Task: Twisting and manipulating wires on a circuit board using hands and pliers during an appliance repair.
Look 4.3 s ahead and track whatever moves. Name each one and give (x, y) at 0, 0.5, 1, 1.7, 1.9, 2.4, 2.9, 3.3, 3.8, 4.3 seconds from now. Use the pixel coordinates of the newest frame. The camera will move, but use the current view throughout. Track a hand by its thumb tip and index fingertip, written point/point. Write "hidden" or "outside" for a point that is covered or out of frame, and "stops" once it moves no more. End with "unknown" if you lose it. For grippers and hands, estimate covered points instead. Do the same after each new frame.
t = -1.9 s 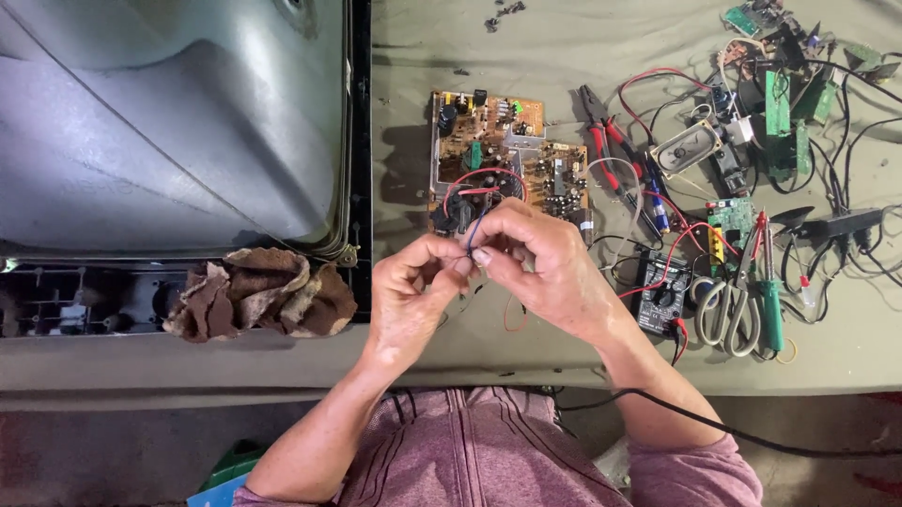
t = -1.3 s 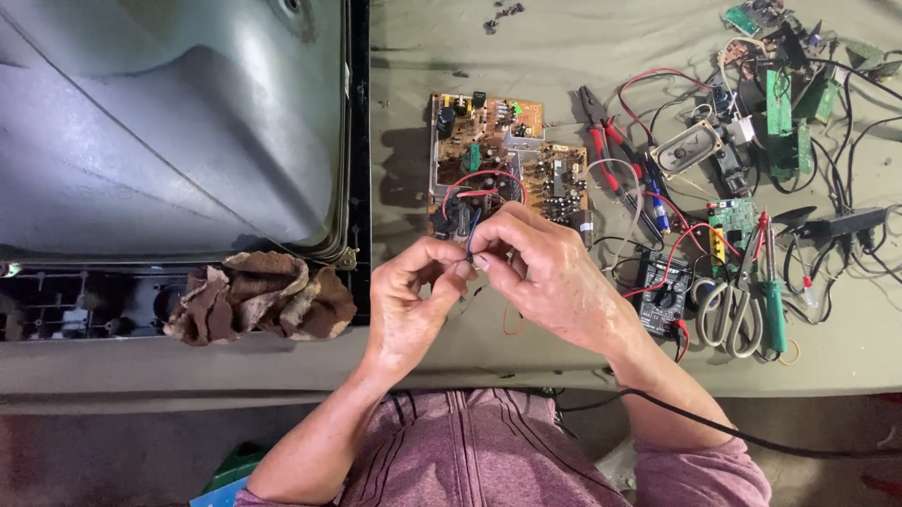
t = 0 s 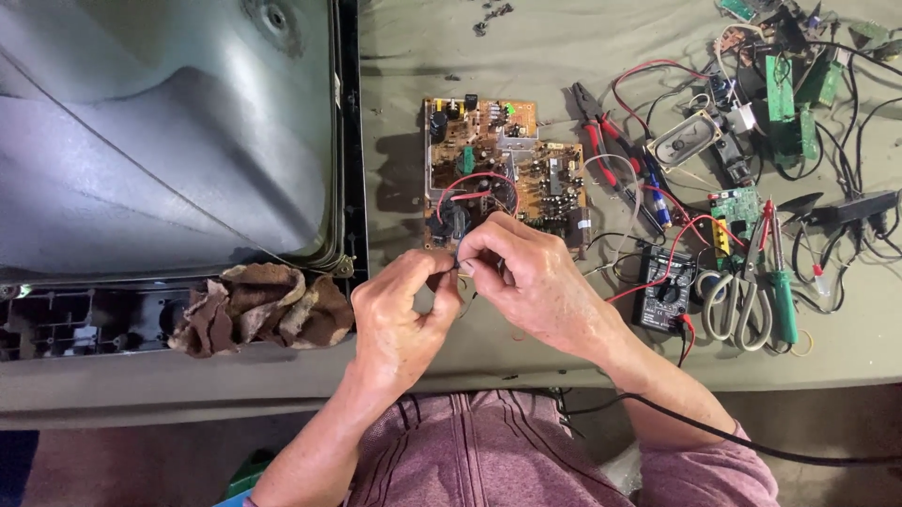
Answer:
left hand: (447, 268)/(456, 273) (453, 274)/(461, 284) (454, 279)/(460, 291) (457, 272)/(459, 287) (459, 272)/(459, 283) (446, 282)/(454, 296) (449, 282)/(458, 290) stops

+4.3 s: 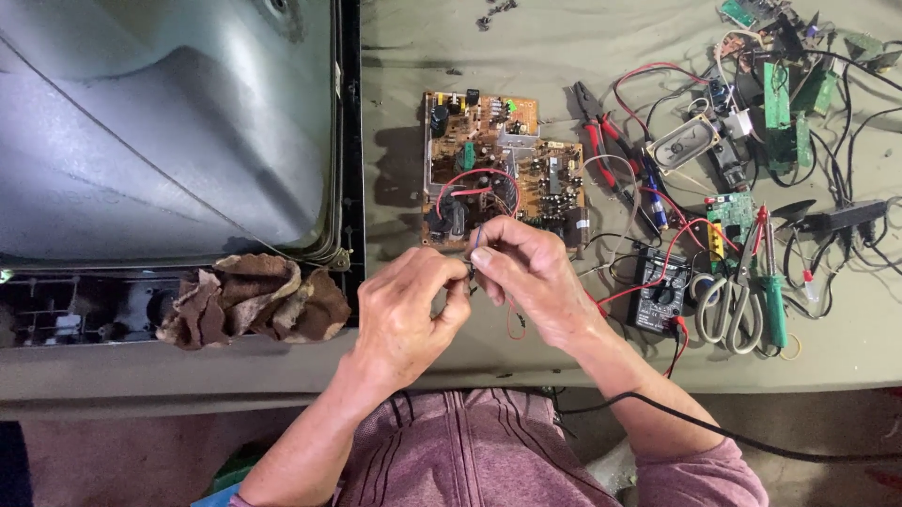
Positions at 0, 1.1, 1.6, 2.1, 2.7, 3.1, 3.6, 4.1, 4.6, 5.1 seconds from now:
bundle of thin blue and dark wires: (471, 261) (464, 272) (462, 269) (464, 263) (462, 266) (472, 257) (468, 263) (463, 265) (451, 265) (444, 272)
left hand: (457, 272)/(462, 284) (465, 295)/(463, 282) (465, 295)/(461, 283) (465, 284)/(464, 277) (464, 283)/(459, 279) (453, 280)/(455, 283) (470, 286)/(463, 283) (456, 282)/(450, 290) (447, 283)/(443, 289) (437, 276)/(432, 282)
right hand: (478, 256)/(470, 262) (465, 272)/(464, 276) (461, 272)/(462, 275) (467, 266)/(464, 269) (466, 268)/(461, 272) (475, 258)/(468, 259) (471, 265)/(465, 265) (472, 264)/(465, 273) (469, 263)/(458, 232) (457, 272)/(449, 268)

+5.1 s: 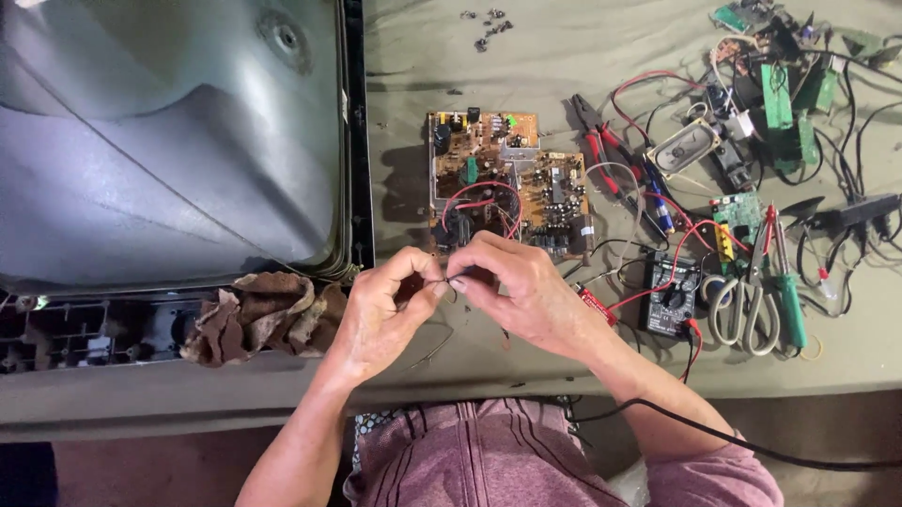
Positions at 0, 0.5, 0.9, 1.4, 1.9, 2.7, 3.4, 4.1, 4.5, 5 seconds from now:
bundle of thin blue and dark wires: (448, 279) (458, 268) (450, 275) (457, 280) (462, 275) (468, 268) (467, 276) (472, 270) (468, 268) (463, 269)
left hand: (441, 283)/(436, 290) (439, 278)/(455, 283) (435, 270)/(452, 284) (451, 278)/(454, 281) (460, 283)/(459, 298) (466, 261)/(466, 268) (463, 269)/(463, 269) (468, 278)/(471, 269) (461, 281)/(471, 264) (450, 283)/(455, 253)
right hand: (460, 279)/(452, 275) (469, 269)/(464, 268) (467, 269)/(457, 267) (469, 275)/(466, 267) (473, 268)/(458, 261) (484, 274)/(475, 282) (474, 283)/(479, 278) (491, 275)/(484, 280) (482, 278)/(477, 281) (480, 278)/(472, 277)

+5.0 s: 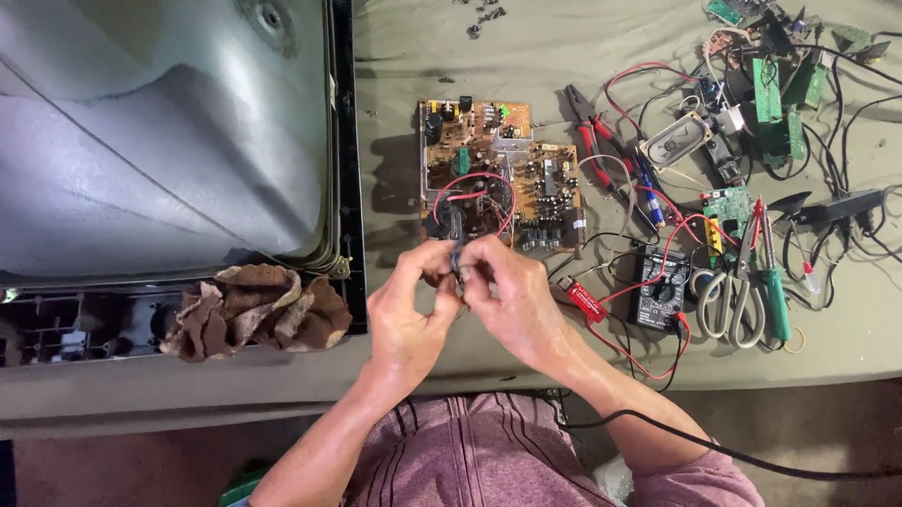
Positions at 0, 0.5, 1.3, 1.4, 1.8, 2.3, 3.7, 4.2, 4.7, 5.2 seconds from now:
bundle of thin blue and dark wires: (457, 262) (459, 261) (451, 262) (453, 260) (460, 260) (465, 262) (457, 271) (450, 275) stops
left hand: (442, 276)/(449, 246) (447, 276)/(455, 248) (430, 272)/(437, 247) (431, 266)/(434, 249) (448, 274)/(451, 249) (458, 277)/(459, 243) (445, 284)/(452, 285) stops
right hand: (473, 271)/(465, 270) (474, 271)/(468, 275) (472, 270)/(462, 273) (475, 269)/(467, 275) (473, 271)/(471, 273) (481, 271)/(476, 271) (471, 275)/(463, 281) (472, 267)/(458, 270) (453, 276)/(444, 276) (455, 277)/(446, 277)

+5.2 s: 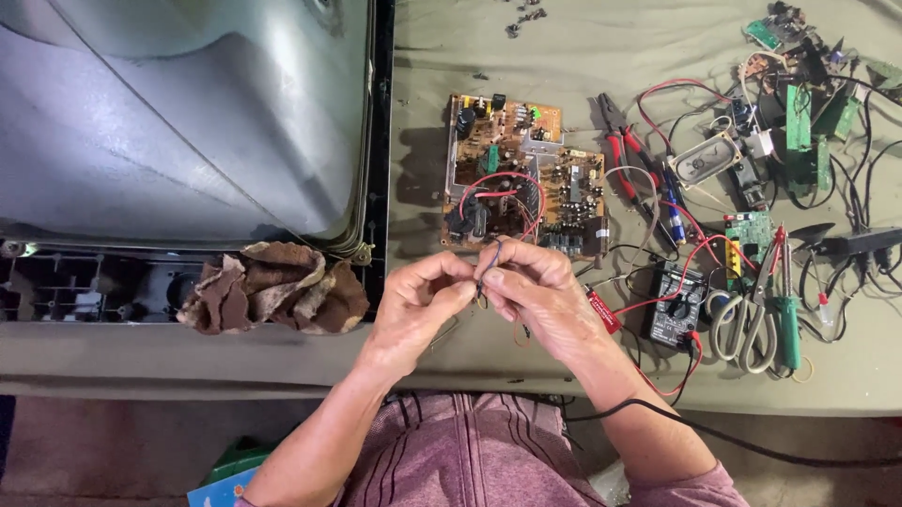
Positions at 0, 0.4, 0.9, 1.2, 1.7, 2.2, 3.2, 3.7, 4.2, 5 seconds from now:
left hand: (472, 288)/(478, 288) (462, 274)/(467, 284) (476, 279)/(479, 290) (479, 285)/(480, 288) (501, 284)/(499, 281) (484, 300)/(479, 293) (485, 304)/(474, 272) (484, 302)/(478, 279) (478, 293)/(477, 286) (474, 273)/(486, 268)
right hand: (487, 275)/(478, 274) (482, 280)/(472, 273) (489, 277)/(482, 274) (484, 286)/(477, 283) (495, 281)/(477, 267) (488, 288)/(488, 288) (498, 284)/(488, 298) (500, 283)/(502, 286) (500, 278)/(499, 283) (505, 269)/(503, 281)

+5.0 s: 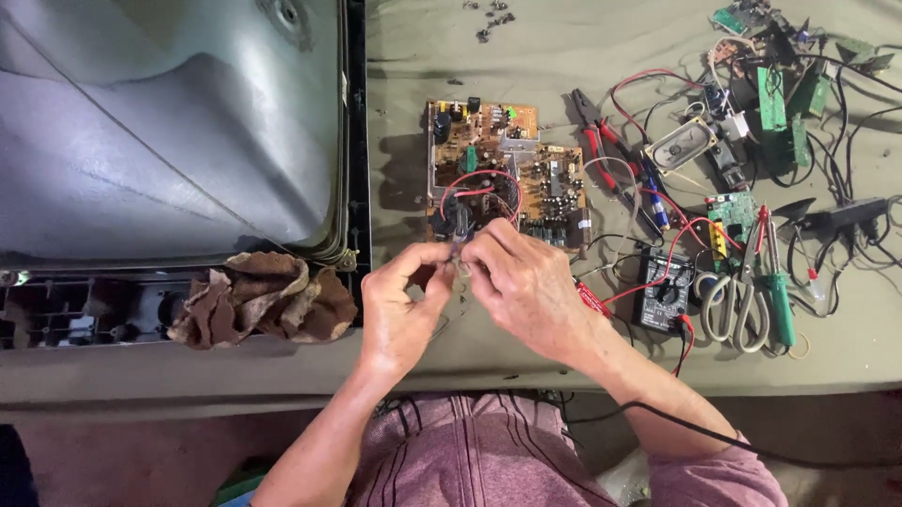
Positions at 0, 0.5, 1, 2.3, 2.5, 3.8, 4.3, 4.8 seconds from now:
left hand: (450, 263)/(460, 258) (456, 278)/(459, 239) (457, 280)/(460, 240) (444, 270)/(446, 230) (452, 277)/(454, 235) (470, 283)/(462, 278) (455, 269)/(456, 275) (466, 263)/(454, 261)

